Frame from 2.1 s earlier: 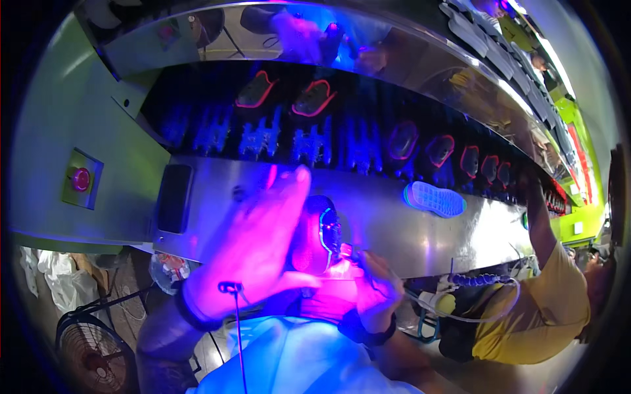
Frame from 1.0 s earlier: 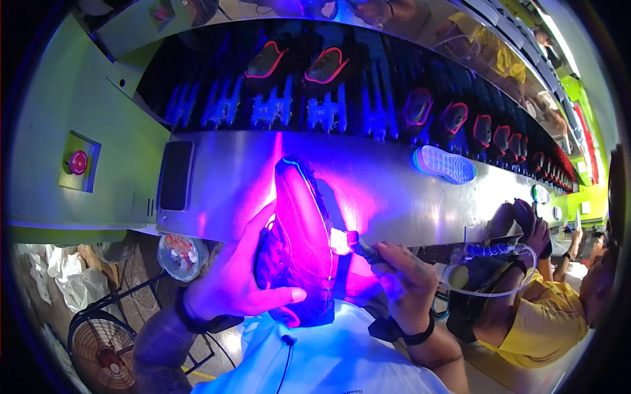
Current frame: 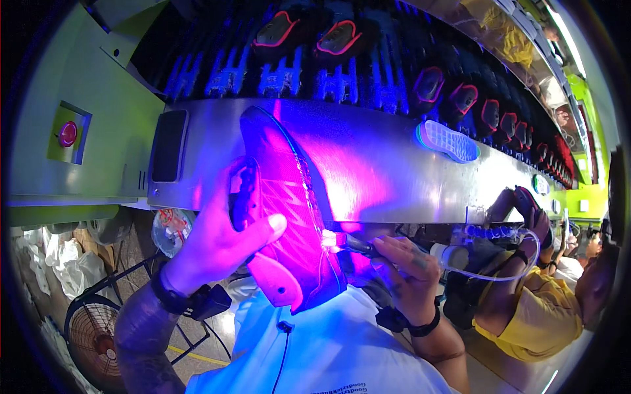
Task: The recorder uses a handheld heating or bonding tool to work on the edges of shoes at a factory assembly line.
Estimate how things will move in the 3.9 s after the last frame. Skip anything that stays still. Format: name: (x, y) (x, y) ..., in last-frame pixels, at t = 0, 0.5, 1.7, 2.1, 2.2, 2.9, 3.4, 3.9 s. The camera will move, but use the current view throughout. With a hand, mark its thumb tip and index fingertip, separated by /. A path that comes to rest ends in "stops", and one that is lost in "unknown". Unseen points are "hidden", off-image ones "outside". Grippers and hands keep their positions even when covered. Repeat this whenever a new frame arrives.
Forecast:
glue brush with hose: (355, 244) (370, 244) (377, 244) (365, 173) (391, 159) (402, 153) (402, 146) (405, 152)
black shoe with red collar: (289, 217) (281, 212) (291, 251) (306, 168) (326, 133) (401, 73) stops
black shoe with red collar: (275, 31) (275, 31) (275, 31) (275, 31) (275, 31) (275, 31) (280, 25) (259, 139)
black shoe with red collar: (338, 37) (338, 37) (338, 37) (338, 37) (338, 37) (345, 35) (352, 58) (352, 58)
left hand: (281, 226)/(256, 161) (251, 184)/(244, 157) (258, 240)/(304, 257) (296, 131)/(289, 136) (324, 114)/(307, 98) (351, 52)/(330, 35) (286, 34)/(276, 17) (204, 183)/(190, 155)
right hand: (372, 266)/(374, 242) (391, 263)/(393, 241) (396, 252)/(397, 229) (378, 184)/(375, 171) (395, 174)/(394, 163) (408, 173)/(410, 163) (406, 168)/(409, 157) (408, 168)/(410, 157)

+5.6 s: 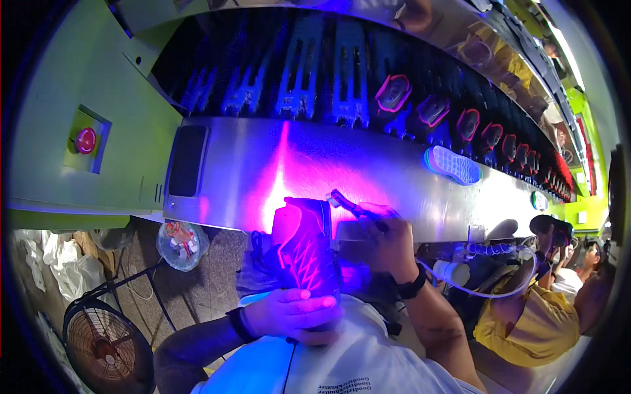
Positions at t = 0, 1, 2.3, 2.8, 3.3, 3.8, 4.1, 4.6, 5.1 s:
glue brush with hose: (351, 207) (342, 261) (403, 277) (410, 226) (360, 207) (357, 212) (355, 228) (359, 236) (343, 255)
black shoe with red collar: (306, 258) (293, 264) (337, 238) (344, 194) (301, 199) (300, 238) (293, 232) (302, 243) (283, 229)
left hand: (314, 320)/(335, 333) (310, 327)/(330, 348) (379, 270)/(354, 214) (380, 235)/(362, 126) (288, 239)/(275, 158) (291, 297)/(280, 206) (290, 283)/(272, 190) (297, 280)/(280, 201) (279, 242)/(256, 177)
right hand: (364, 225)/(363, 213) (351, 273)/(349, 258) (406, 296)/(417, 276) (423, 245)/(430, 224) (367, 227)/(374, 206) (373, 238)/(374, 214) (363, 253)/(367, 227) (365, 257)/(372, 238) (357, 274)/(359, 254)

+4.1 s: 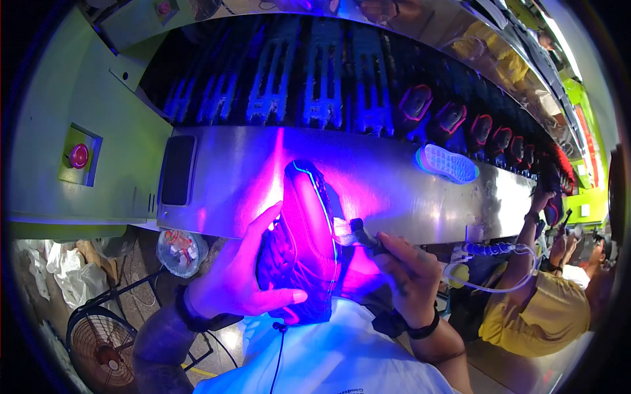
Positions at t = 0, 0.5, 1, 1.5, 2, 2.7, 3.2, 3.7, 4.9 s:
glue brush with hose: (365, 238) (369, 246) (353, 266) (369, 261) (383, 249) (375, 252) (361, 209) (354, 170) (389, 177)
black shoe with red collar: (301, 246) (312, 258) (291, 246) (288, 233) (292, 239) (293, 268) (302, 274) (326, 168) (397, 96)
left hand: (299, 297)/(278, 203) (307, 295)/(286, 213) (287, 258)/(260, 188) (258, 209)/(250, 179) (249, 198)/(279, 200) (258, 265)/(302, 277) (266, 238)/(306, 255) (293, 184)/(286, 125) (240, 106)/(244, 99)
right hand: (374, 263)/(378, 238) (375, 267)/(383, 248) (367, 285)/(370, 266) (387, 281)/(387, 259) (412, 261)/(413, 240) (406, 261)/(410, 237) (367, 226)/(371, 205) (348, 175)/(350, 152) (386, 191)/(394, 176)

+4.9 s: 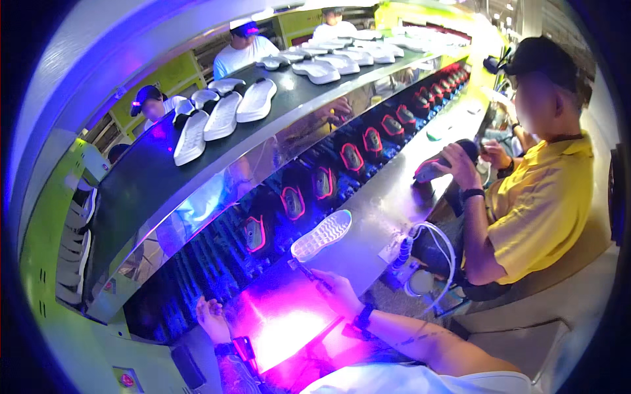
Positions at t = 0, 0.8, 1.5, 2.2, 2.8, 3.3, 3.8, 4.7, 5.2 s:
glue brush with hose: (309, 274) (309, 270) (310, 268) (311, 268) (310, 268) (322, 264) (310, 268) (316, 267) (315, 266)
left hand: (202, 303)/(201, 297) (207, 299)/(206, 292) (207, 301)/(206, 294) (203, 304)/(212, 306) (210, 305)/(214, 303) (214, 298)/(218, 293) (232, 299)/(222, 296) (218, 298)/(221, 293) (216, 304)/(220, 301)
right hand: (315, 284)/(312, 270) (312, 278)/(312, 266) (314, 279)/(314, 268) (316, 278)/(316, 269) (314, 279)/(314, 267) (326, 273)/(323, 262) (314, 276)/(312, 262) (324, 278)/(319, 268) (322, 276)/(320, 267)

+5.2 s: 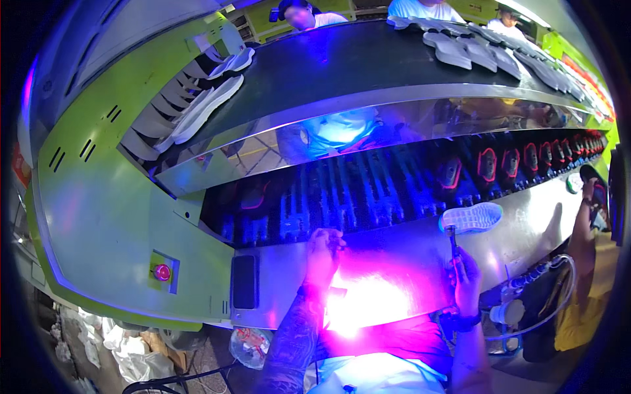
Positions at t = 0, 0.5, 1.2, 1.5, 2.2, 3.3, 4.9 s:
glue brush with hose: (454, 246) (456, 245) (458, 230) (458, 235) (458, 239) stops
left hand: (323, 232)/(331, 231) (324, 229)/(332, 231) (327, 225)/(339, 229) (326, 226)/(336, 228) (334, 223)/(345, 230) (333, 224)/(342, 229) (340, 237)/(342, 234)
right hand: (456, 260)/(455, 250) (458, 257)/(456, 246) (506, 298)/(504, 294) (458, 252)/(452, 249) (461, 254)/(458, 245) (459, 261)/(458, 251) (459, 254)/(459, 243)

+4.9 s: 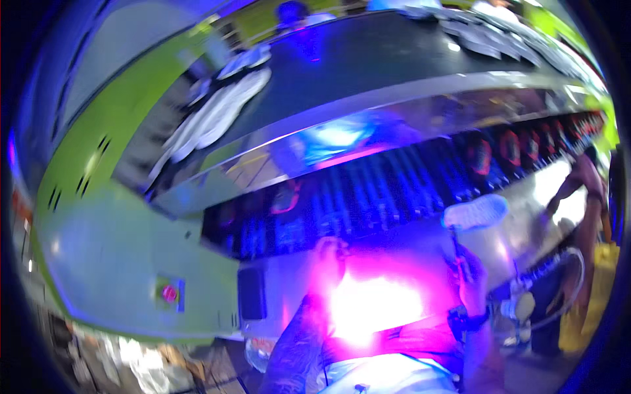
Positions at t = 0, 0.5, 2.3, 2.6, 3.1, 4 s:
glue brush with hose: (456, 246) (451, 248) (451, 247) (454, 248) (478, 218) (459, 223)
black shoe with red collar: (286, 197) (279, 195) (350, 210) stops
black shoe with red collar: (227, 214) hidden (323, 290) (310, 303) (312, 289) (313, 292)
left hand: (339, 249)/(341, 246) (285, 201)/(273, 199) (293, 317)/(287, 304) (349, 310)/(337, 288) (367, 269)/(345, 242) (373, 298)/(354, 255)
right hand: (459, 260)/(459, 249) (452, 260)/(453, 249) (454, 260)/(453, 249) (457, 262)/(456, 249) (490, 247)/(485, 244) (460, 245)/(455, 243)

